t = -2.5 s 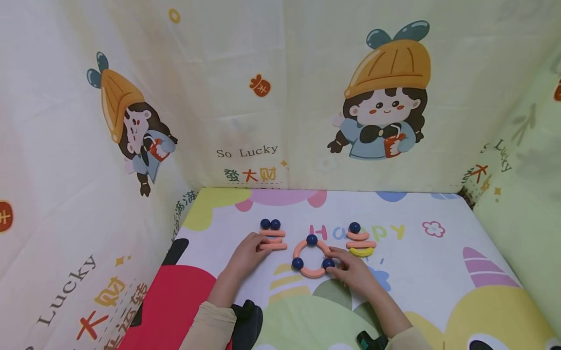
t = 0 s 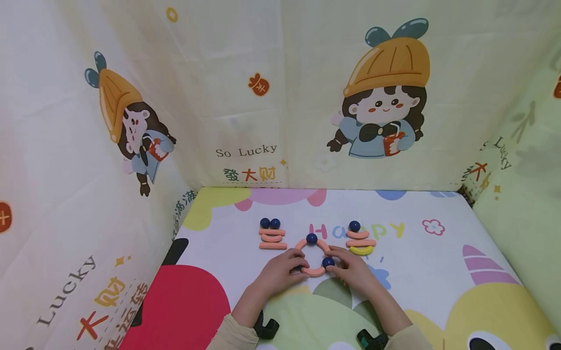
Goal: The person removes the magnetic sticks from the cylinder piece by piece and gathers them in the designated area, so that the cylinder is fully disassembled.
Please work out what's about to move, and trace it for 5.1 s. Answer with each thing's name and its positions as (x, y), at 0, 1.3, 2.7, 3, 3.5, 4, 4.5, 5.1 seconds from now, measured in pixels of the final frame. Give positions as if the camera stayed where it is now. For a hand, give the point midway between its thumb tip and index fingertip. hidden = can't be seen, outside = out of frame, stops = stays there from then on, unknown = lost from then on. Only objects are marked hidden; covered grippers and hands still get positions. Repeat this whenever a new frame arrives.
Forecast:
curved pink magnetic stick: (314, 273) (314, 274) (324, 282) (324, 281) (325, 281) (324, 280) (324, 287) (295, 269)
left hand: (308, 275) (305, 272) (315, 282) (321, 289) (322, 292) (321, 290) (320, 292) (287, 271)

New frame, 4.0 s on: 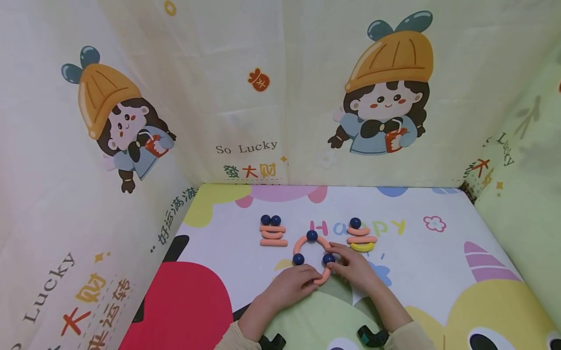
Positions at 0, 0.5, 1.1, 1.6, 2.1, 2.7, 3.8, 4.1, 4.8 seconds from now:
curved pink magnetic stick: (325, 277) (325, 284) (296, 266) (272, 256) (272, 251) stops
left hand: (322, 287) (321, 289) (288, 268) (268, 256) (266, 251) (265, 251) (302, 264) stops

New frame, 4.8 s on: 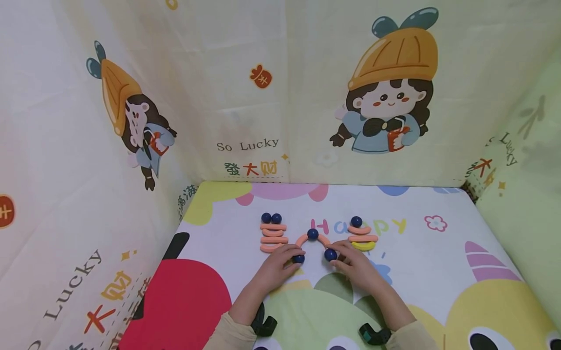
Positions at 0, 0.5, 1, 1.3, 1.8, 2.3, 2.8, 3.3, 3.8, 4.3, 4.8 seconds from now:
dark blue magnetic ball: (330, 255) (360, 229) (369, 220) stops
dark blue magnetic ball: (299, 259) (299, 259) (299, 259) (299, 259) (299, 259) (299, 259) (299, 259) (298, 259) (299, 257) (299, 256) (293, 244)
left hand: (303, 262) (303, 262) (303, 262) (303, 262) (302, 262) (302, 261) (302, 261) (302, 262) (303, 259) (302, 258) (295, 245)
right hand: (329, 256) (359, 232) (369, 219) (367, 220) (369, 218) (352, 232) (326, 249) stops

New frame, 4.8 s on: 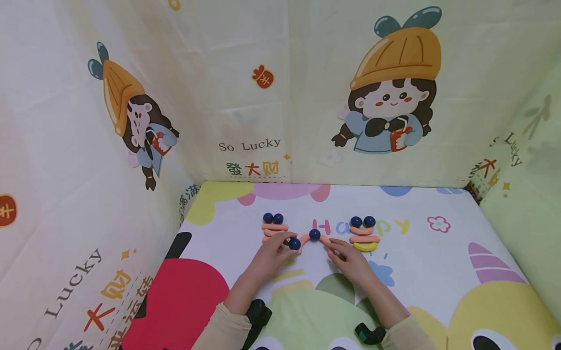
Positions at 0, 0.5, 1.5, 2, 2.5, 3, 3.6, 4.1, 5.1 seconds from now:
dark blue magnetic ball: (295, 244) (273, 209) stops
left hand: (297, 245) (275, 210) (273, 208) (273, 208) (273, 207) (272, 206) (291, 221) (311, 245) (313, 249)

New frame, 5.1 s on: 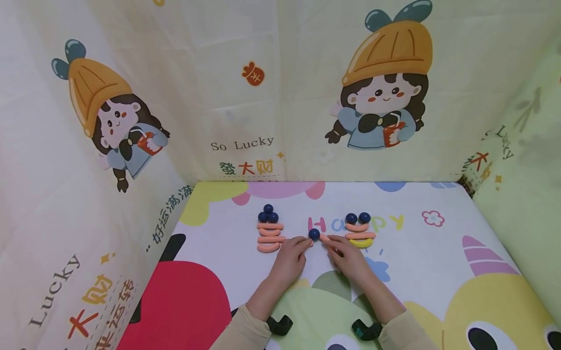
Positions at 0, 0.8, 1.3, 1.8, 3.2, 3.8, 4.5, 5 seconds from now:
curved pink magnetic stick: (307, 244) (301, 248) (284, 250) (272, 254) stops
left hand: (309, 247) (304, 248) (287, 253) (273, 256) (305, 243) (317, 233) stops

